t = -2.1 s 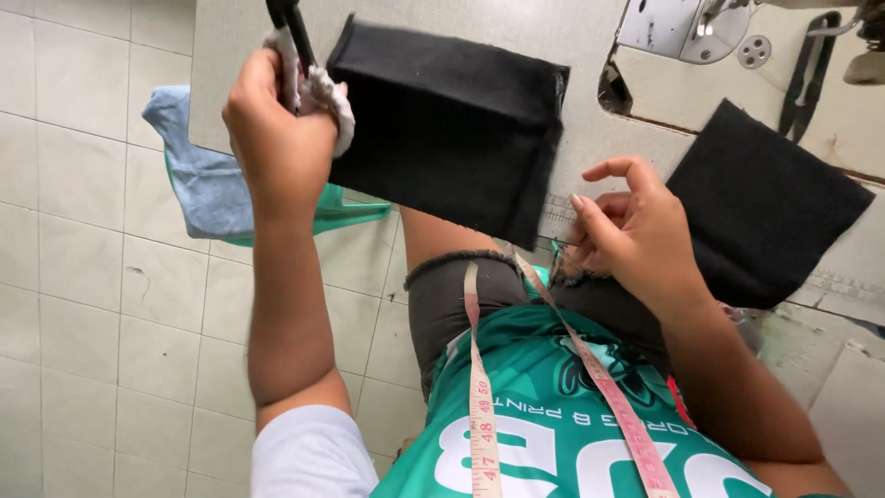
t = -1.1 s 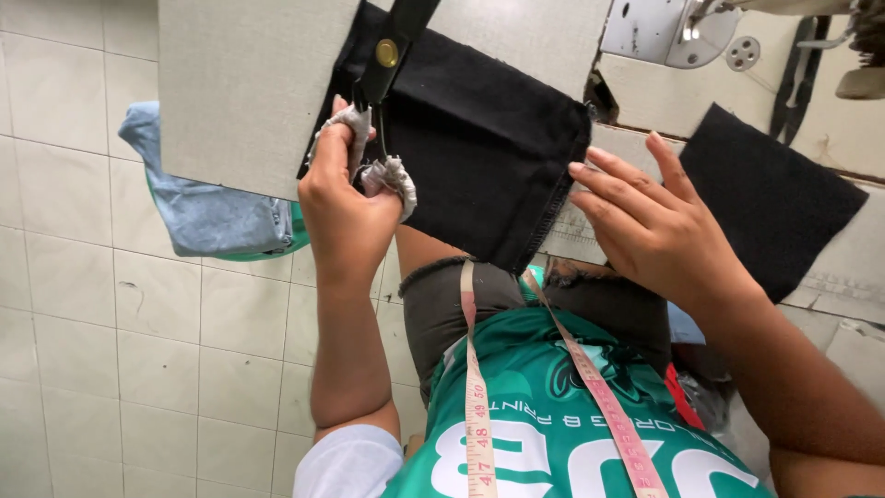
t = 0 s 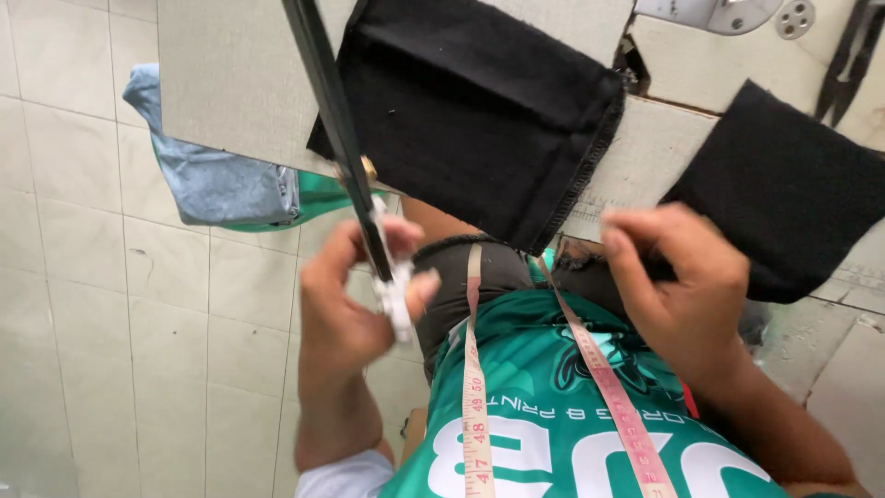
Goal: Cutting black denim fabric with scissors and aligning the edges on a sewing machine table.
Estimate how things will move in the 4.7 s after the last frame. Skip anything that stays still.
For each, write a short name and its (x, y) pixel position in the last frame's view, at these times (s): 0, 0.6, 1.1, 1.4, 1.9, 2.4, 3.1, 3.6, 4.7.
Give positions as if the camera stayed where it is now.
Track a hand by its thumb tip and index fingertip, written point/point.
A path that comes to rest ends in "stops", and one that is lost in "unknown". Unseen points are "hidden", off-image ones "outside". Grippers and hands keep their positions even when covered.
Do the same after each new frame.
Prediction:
black scissors with cloth-wrapped handles: (354, 173) (441, 332) (448, 321) (449, 320) (451, 318) (463, 304) (473, 297) (473, 298) (489, 292)
rectangular black denim piece: (470, 118) (478, 132) (474, 149) (472, 157) (467, 143) (474, 134) (478, 160) stops
left hand: (431, 276)/(410, 236) (402, 418)/(408, 400) (398, 405)/(400, 375) (397, 403)/(401, 376) (398, 400)/(403, 382) (402, 380)/(400, 372) (414, 377)/(438, 338) (411, 373)/(437, 341) (427, 354)/(451, 331)
right hand: (602, 231)/(603, 219) (538, 249)/(542, 256) (526, 263)/(540, 274) (525, 272)/(525, 276) (517, 271)/(516, 275) (520, 279)/(519, 278) (532, 275)/(532, 275) (563, 257)/(562, 254) (586, 255)/(571, 250)

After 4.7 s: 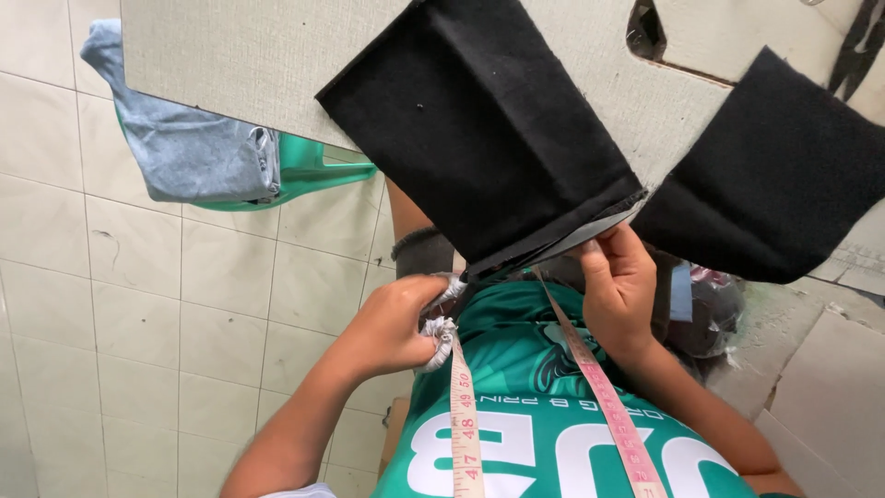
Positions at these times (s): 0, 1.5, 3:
black scissors with cloth-wrapped handles: (487, 274) (529, 253) (486, 84)
rectangular black denim piece: (477, 131) (479, 121) (656, 121)
left hand: (421, 338)/(446, 314) (446, 325)/(470, 301) (519, 248)/(503, 186)
right hand: (590, 234)/(574, 229) (595, 249)/(581, 232) (647, 189)/(656, 175)

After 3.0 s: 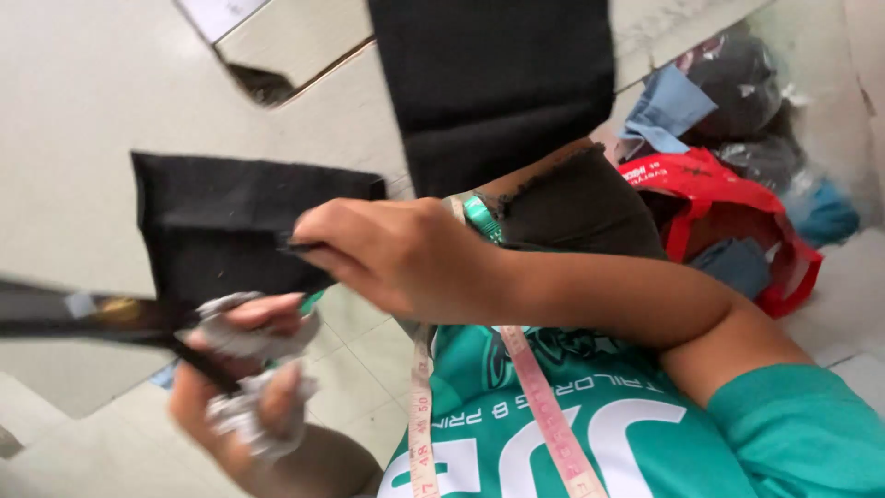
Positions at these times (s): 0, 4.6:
black scissors with cloth-wrapped handles: (122, 315) (20, 154)
rectangular black denim piece: (242, 221) outside
left hand: (293, 367)/(266, 313) (471, 196)/(460, 189)
right hand: (312, 254)/(306, 238) (581, 10)/outside

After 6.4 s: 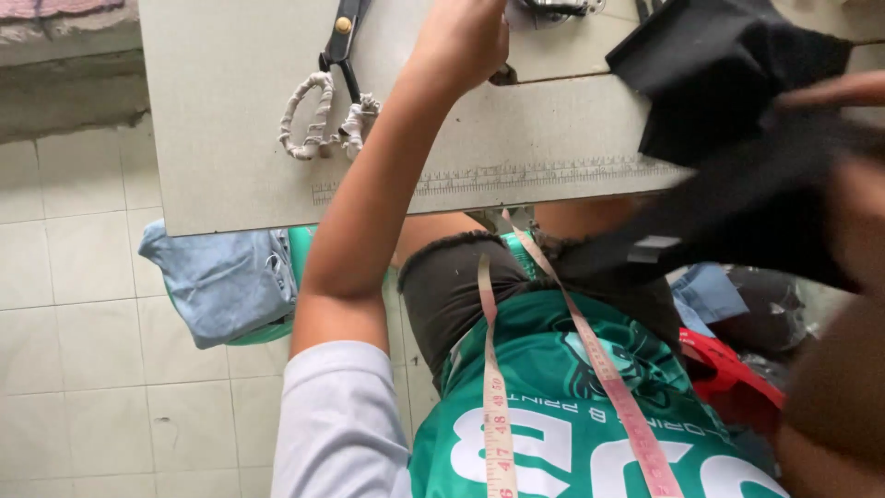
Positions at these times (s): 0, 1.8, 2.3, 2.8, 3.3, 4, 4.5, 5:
black scissors with cloth-wrapped handles: (342, 35) outside outside (271, 45) (279, 13) (294, 1) stops
black denim pocket piece: (740, 208) (523, 150) (523, 150) (523, 150) (523, 150) (550, 141) (759, 187) outside
left hand: (486, 22)/(503, 1) (324, 3)/outside (329, 8)/outside (297, 24)/(266, 67) (311, 13)/(279, 4) (497, 111)/(471, 93) (721, 160)/(759, 134) (651, 112)/(661, 75)

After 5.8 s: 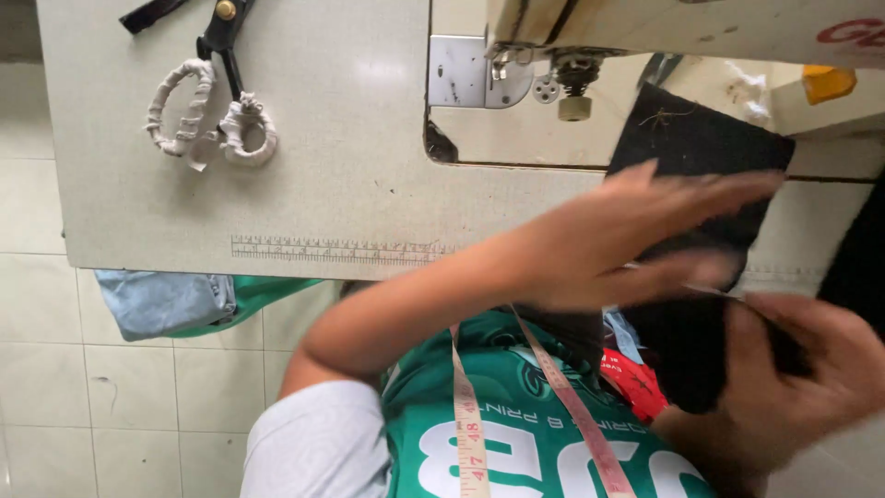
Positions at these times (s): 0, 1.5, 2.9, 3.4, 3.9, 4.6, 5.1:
rectangular black denim piece: (698, 339) (449, 170) (453, 189) (410, 131) (394, 121) (398, 139) (385, 135)
left hand: (708, 264)/(760, 172) (361, 229)/(393, 248) (311, 174)/(328, 130) (391, 145)/(425, 92) (430, 245)/(429, 216) (402, 256)/(408, 246) (386, 241)/(385, 239)
right hand: (751, 303)/(759, 297) (487, 222)/(517, 197) (494, 281)/(516, 212) (463, 309)/(457, 279) (489, 233)/(482, 224) (442, 250)/(429, 234) (440, 247)/(427, 230)

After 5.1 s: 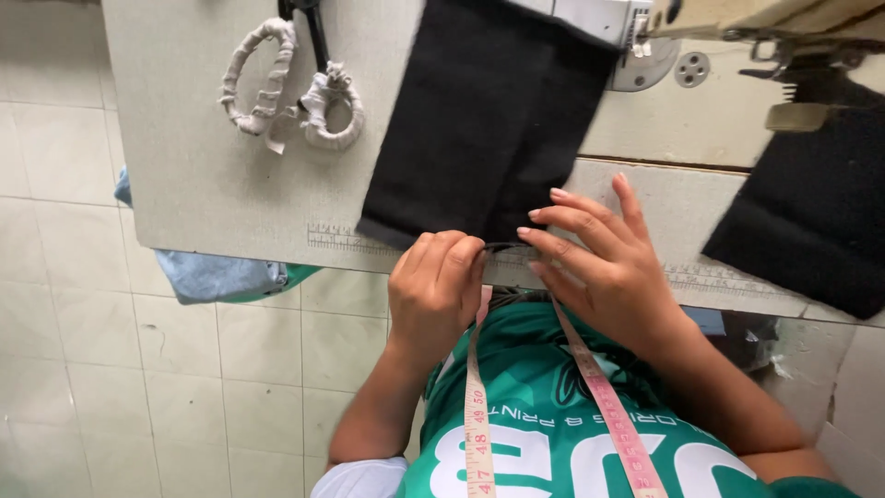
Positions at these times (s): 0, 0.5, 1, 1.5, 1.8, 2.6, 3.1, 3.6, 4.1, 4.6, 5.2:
rectangular black denim piece: (487, 125) (488, 143) (494, 150) (516, 152) (517, 158) (552, 160) (551, 160) (557, 161) stops
left hand: (483, 250)/(481, 247) (493, 263)/(493, 264) (510, 266)/(497, 248) (458, 258)/(480, 247) (484, 279)/(498, 276) (461, 279)/(468, 268) (475, 261)/(468, 258) (481, 251)/(476, 250) (485, 258)/(494, 247) (476, 271)/(469, 274) (472, 258)/(470, 260)
right hand: (537, 256)/(525, 237) (551, 253)/(548, 253) (541, 247)/(554, 252) (520, 282)/(514, 269) (586, 223)/(561, 210) (496, 279)/(495, 265) (512, 267)/(518, 260) (504, 282)/(514, 280) (511, 285)/(514, 275) (513, 276)/(510, 268) (536, 285)/(534, 270)

